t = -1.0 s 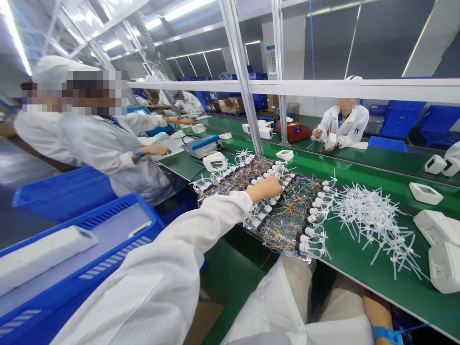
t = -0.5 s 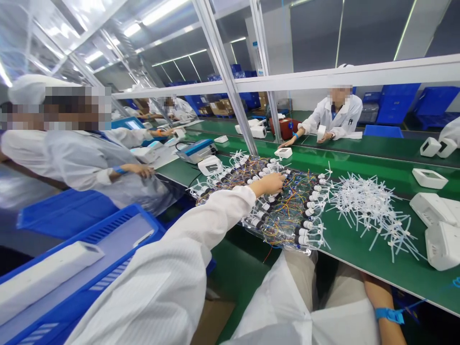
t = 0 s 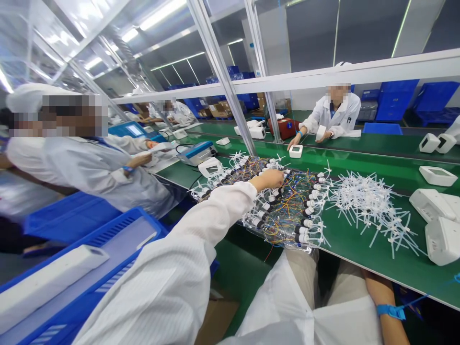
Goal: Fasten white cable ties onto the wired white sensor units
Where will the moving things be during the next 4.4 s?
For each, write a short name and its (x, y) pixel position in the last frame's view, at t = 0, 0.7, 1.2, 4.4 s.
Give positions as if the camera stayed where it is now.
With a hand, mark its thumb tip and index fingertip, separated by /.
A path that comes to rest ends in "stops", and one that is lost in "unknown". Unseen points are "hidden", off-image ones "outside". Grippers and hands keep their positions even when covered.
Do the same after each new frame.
left hand: (278, 184)/(279, 186) (280, 167)/(280, 169) (274, 159)/(275, 161) (390, 338)/(408, 341)

